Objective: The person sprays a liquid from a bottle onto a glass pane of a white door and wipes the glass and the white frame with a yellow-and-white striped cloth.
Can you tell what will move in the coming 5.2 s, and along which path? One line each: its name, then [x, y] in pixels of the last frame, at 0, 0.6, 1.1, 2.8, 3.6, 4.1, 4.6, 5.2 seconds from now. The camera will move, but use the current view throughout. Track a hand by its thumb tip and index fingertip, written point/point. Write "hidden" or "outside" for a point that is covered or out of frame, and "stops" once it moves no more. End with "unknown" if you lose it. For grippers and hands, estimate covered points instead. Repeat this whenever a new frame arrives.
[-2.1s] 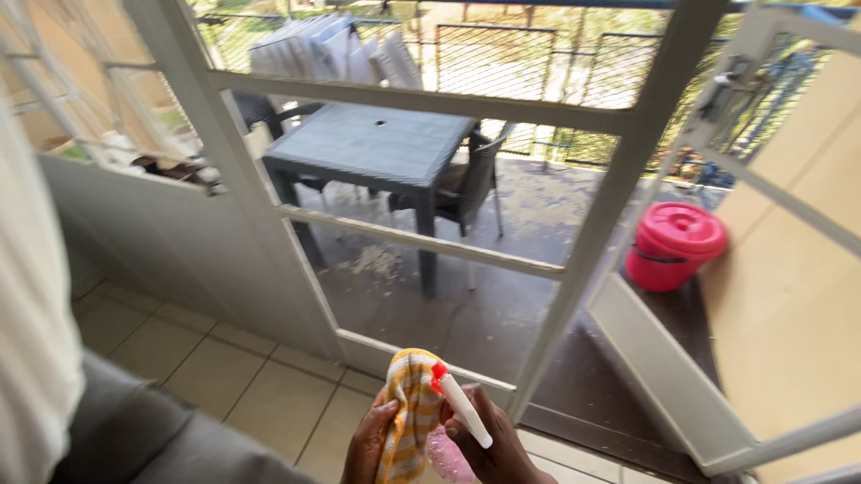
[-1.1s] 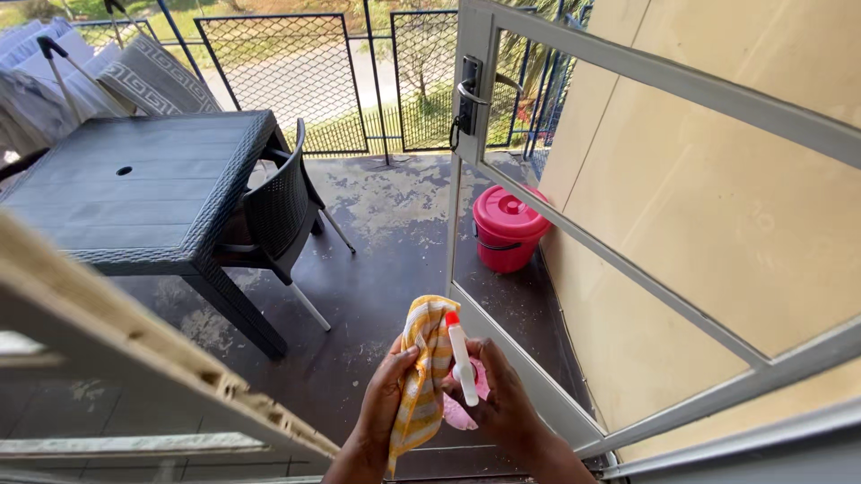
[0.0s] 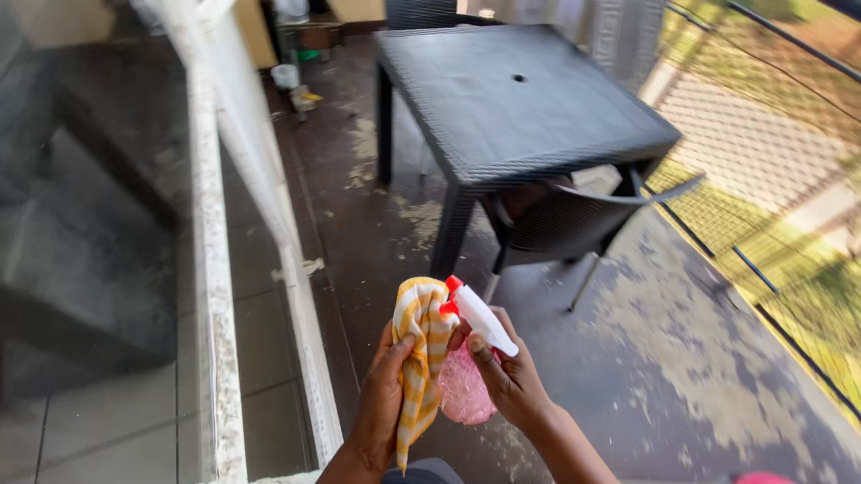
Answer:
yellow-and-white striped cloth: [421, 356] [345, 292] [347, 358] [396, 194] [367, 232] [317, 287] [221, 267] [54, 433]
pink spray bottle with white and red trigger: [468, 363] [396, 239] [327, 255] [507, 44] [520, 93] hidden hidden hidden
left hand: [409, 333]/[420, 304] [339, 291]/[311, 272] [343, 367]/[300, 373] [387, 185]/[369, 183] [356, 233]/[343, 233] [272, 306]/[263, 277] [160, 395]/[107, 349] [161, 402]/[139, 363]
right hand: [473, 340]/[458, 312] [372, 243]/[332, 219] [294, 240]/[266, 261] [455, 37]/[450, 33] unknown

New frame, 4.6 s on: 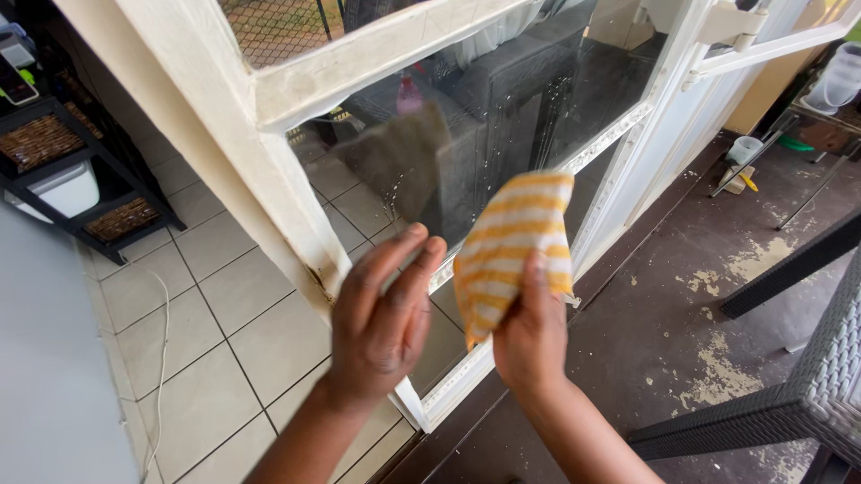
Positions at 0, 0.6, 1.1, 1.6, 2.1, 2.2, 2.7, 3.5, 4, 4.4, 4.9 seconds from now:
yellow-and-white striped cloth: [511, 249] [385, 242] [393, 181] [412, 151] [459, 113] [545, 109] [542, 108] [383, 222] [466, 110] [455, 128] [511, 82]
left hand: [424, 278]/[435, 239] [423, 283]/[437, 260] [494, 270]/[503, 244] [508, 240]/[523, 214] [456, 245]/[476, 221] [447, 252]/[465, 222] [485, 249]/[500, 217] [433, 214]/[402, 185] [526, 133]/[513, 91] [488, 148]/[487, 110] [546, 94]/[569, 46]
right hand: [533, 260]/[518, 228] [366, 311]/[366, 281] [373, 233]/[374, 183] [435, 170]/[455, 119] [450, 169]/[465, 119] [529, 132]/[557, 89] [537, 112]/[564, 75] [483, 229]/[446, 221] [563, 195]/[547, 162] [576, 176]/[577, 145] [637, 158]/[642, 133]

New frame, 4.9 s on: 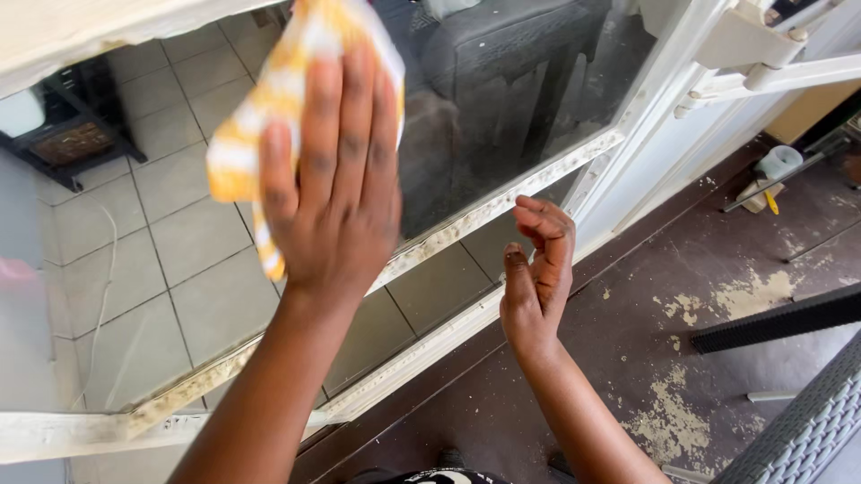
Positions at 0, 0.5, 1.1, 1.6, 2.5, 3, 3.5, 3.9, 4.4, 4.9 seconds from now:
yellow-and-white striped cloth: [303, 121] [329, 119] [496, 29] [567, 130] [167, 311] outside [98, 314] [85, 216] [17, 276] [430, 83]
left hand: [383, 136]/[399, 73] [382, 160]/[390, 106] [525, 89]/[554, 26] [579, 165]/[608, 128] [241, 323]/[215, 286] outside outside outside [29, 455]/outside outside
right hand: [514, 244]/[519, 215] [536, 235]/[539, 211] [597, 253]/[597, 230] [605, 267]/[599, 245] [187, 381]/[178, 341] outside [55, 374]/[40, 317] [115, 288]/[102, 193] outside [403, 117]/[473, 32]

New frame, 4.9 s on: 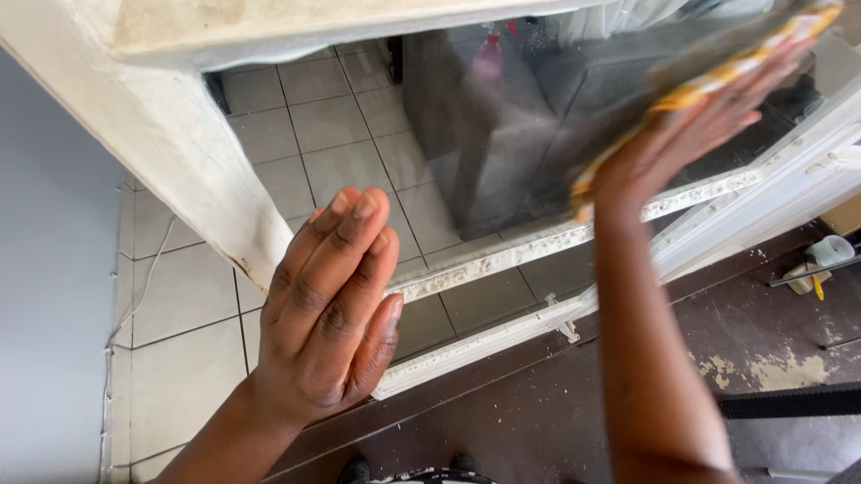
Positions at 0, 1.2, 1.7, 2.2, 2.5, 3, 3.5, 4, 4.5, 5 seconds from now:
yellow-and-white striped cloth: [700, 91] [839, 104] [804, 129] [559, 198] [397, 227] [313, 151] [325, 180] outside [584, 149] [851, 97]
left hand: [396, 282]/[393, 228] [801, 285]/[821, 188] [675, 306]/[692, 220] [515, 338]/[520, 247] [412, 382]/[412, 284] [335, 419]/[317, 285] [496, 372]/[488, 248] [681, 294]/[678, 196] [731, 250]/[722, 149] [761, 242]/[760, 149]
right hand: [662, 114]/[759, 59] outside [792, 151]/outside [477, 234]/[558, 191] [341, 271]/[389, 215] [238, 214]/[267, 106] [299, 222]/[293, 117] outside [610, 211]/[682, 156] [858, 101]/outside

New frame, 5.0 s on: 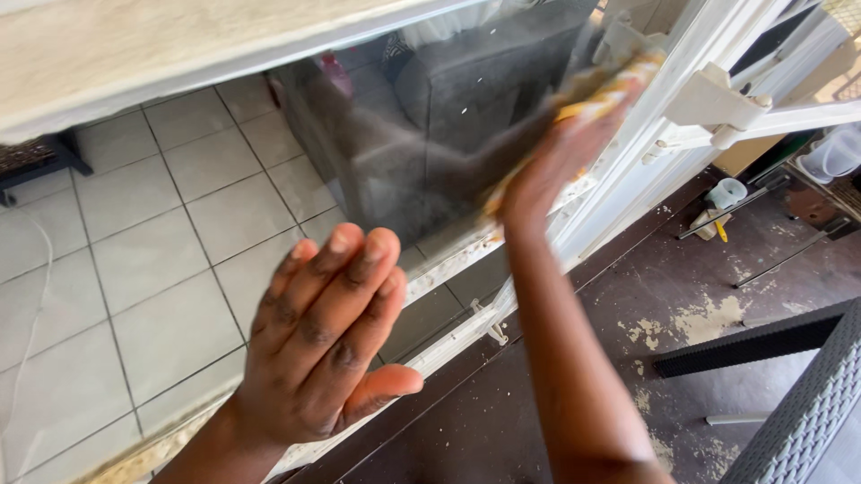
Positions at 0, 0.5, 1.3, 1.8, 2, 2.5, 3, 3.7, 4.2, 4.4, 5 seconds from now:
yellow-and-white striped cloth: [581, 114] [594, 125] [607, 107] [583, 82] [481, 157] [426, 203] [355, 247] [296, 229] outside [192, 381] [488, 221]
left hand: [418, 378]/[398, 266] [516, 342]/[515, 237] [517, 326]/[517, 236] [502, 353]/[499, 254] [489, 353]/[485, 252] [412, 383]/[396, 280] outside/[231, 371] outside outside outside [408, 481]/[399, 354]
right hand: [577, 125]/[631, 93] [589, 132]/[639, 104] [586, 129]/[649, 74] [587, 91]/[644, 32] [449, 209]/[484, 151] [395, 253]/[401, 205] [332, 282]/[341, 225] [261, 262]/[314, 196] outside [113, 403]/[225, 339] [525, 189]/[555, 182]

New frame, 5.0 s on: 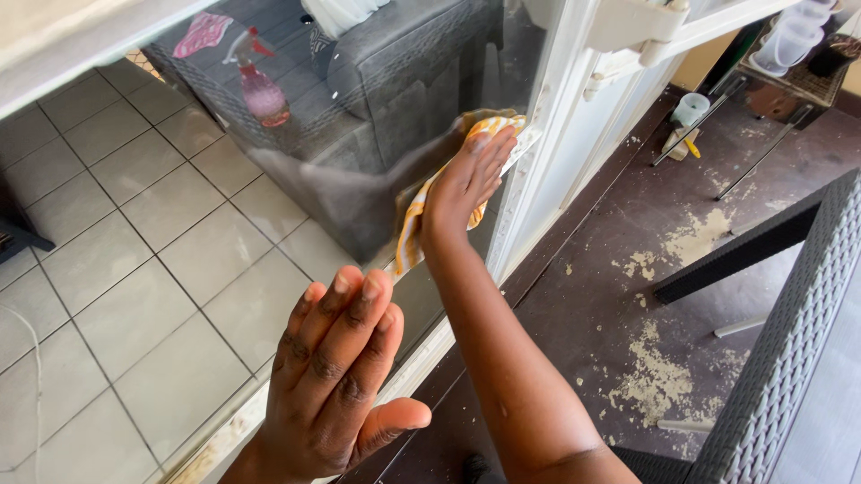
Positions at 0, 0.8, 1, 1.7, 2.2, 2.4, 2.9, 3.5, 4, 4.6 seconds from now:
yellow-and-white striped cloth: [455, 181] [453, 79] [228, 178] outside [278, 355] [332, 299] outside outside outside outside
left hand: [420, 415]/[386, 303] [396, 402]/[355, 294] outside/[248, 379] outside outside outside outside outside outside outside
right hand: [482, 140]/[511, 131] [433, 63]/outside [152, 278]/[203, 126] outside [283, 372]/[288, 307] [321, 283]/[342, 222] outside outside outside outside

